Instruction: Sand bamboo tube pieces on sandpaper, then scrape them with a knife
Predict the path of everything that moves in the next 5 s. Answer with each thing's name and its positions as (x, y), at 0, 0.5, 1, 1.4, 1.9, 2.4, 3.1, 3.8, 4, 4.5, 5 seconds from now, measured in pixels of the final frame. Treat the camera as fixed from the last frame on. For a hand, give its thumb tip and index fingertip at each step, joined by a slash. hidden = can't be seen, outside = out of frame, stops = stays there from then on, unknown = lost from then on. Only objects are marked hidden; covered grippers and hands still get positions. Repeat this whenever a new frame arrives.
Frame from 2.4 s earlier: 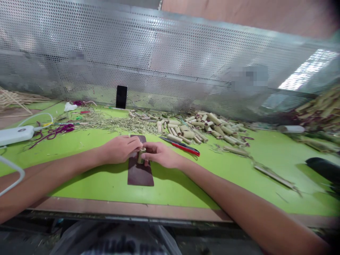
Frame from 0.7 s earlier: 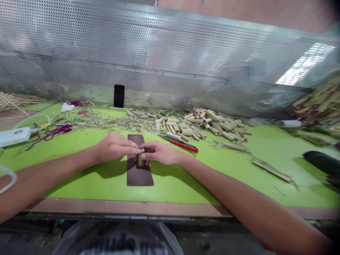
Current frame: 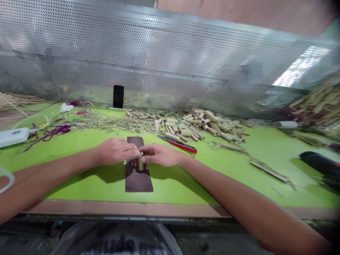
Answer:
short bamboo tube: (141, 162) (142, 153) (143, 146) (141, 146) (141, 146) (141, 148) (140, 149) (140, 149) (140, 150) (143, 146) (140, 148)
left hand: (134, 155)/(137, 157) (130, 138)/(130, 141) (128, 136)/(129, 134) (137, 148)/(140, 145) (137, 146)/(138, 148) (137, 148)/(137, 149) (135, 149)/(136, 151) (135, 150)/(135, 153) (136, 150)/(135, 153) (133, 146)/(133, 149) (135, 148)/(135, 150)
right hand: (138, 162)/(132, 161) (140, 152)/(134, 150) (141, 146)/(139, 144) (140, 150)/(141, 147) (140, 150)/(139, 146) (141, 150)/(140, 147) (140, 150)/(140, 149) (141, 151)/(139, 150) (140, 150)/(139, 149) (144, 149)/(142, 146) (140, 150)/(139, 146)

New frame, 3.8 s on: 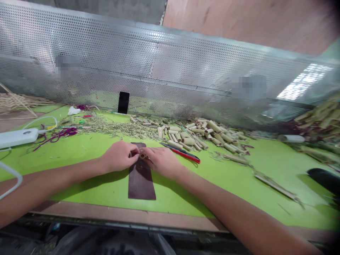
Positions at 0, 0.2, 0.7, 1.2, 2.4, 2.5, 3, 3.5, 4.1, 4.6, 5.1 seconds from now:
short bamboo tube: (143, 156) (143, 156) (145, 152) (143, 154) (142, 153) (142, 153) (144, 152) (144, 152) (143, 151) (144, 150) (145, 148)
left hand: (138, 156)/(137, 159) (139, 156)/(137, 159) (136, 152)/(135, 155) (138, 154)/(138, 156) (137, 156)/(134, 160) (137, 156)/(133, 160) (140, 148)/(136, 157) (140, 153)/(139, 157) (138, 152)/(134, 157) (138, 147)/(137, 151) (136, 147)/(133, 152)
right hand: (143, 157)/(142, 156) (143, 157)/(141, 156) (146, 155)/(144, 152) (143, 157)/(141, 152) (142, 157)/(139, 152) (142, 157)/(138, 151) (143, 156)/(140, 150) (144, 157)/(140, 150) (144, 154)/(140, 149) (145, 154)/(141, 148) (145, 153)/(141, 146)

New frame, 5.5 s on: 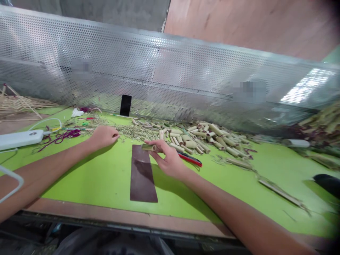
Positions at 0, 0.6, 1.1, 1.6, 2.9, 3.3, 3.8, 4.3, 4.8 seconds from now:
short bamboo tube: (149, 148) (147, 152) (144, 151) (147, 152) (140, 165) (137, 172) (137, 174) (138, 175) (138, 171)
left hand: (120, 135)/(116, 140) (145, 155)/(144, 152) (140, 147)/(138, 150) (141, 168)/(142, 152) (128, 182)/(141, 157) (129, 184)/(142, 158) (130, 180)/(140, 155) stops
right hand: (150, 151)/(146, 144) (144, 156)/(143, 152) (146, 152)/(146, 147) (147, 152)/(145, 148) (141, 171)/(135, 163) (140, 172)/(132, 168) (141, 174)/(137, 171) (141, 174)/(136, 171) (141, 171)/(136, 167)

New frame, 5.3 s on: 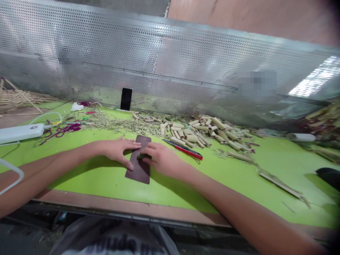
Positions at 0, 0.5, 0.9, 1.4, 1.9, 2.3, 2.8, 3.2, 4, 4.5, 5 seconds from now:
short bamboo tube: (142, 157) (144, 151) (141, 167) (139, 162) (143, 155) (139, 167) (143, 160) (141, 165) (140, 168) (142, 166) (144, 154)
right hand: (143, 160)/(139, 156) (143, 158)/(139, 156) (145, 166)/(140, 163) (142, 162)/(136, 158) (143, 159)/(139, 154) (142, 167)/(137, 162) (145, 161)/(140, 158) (143, 166)/(138, 162) (143, 166)/(138, 164) (145, 163)/(140, 160) (145, 157)/(140, 153)

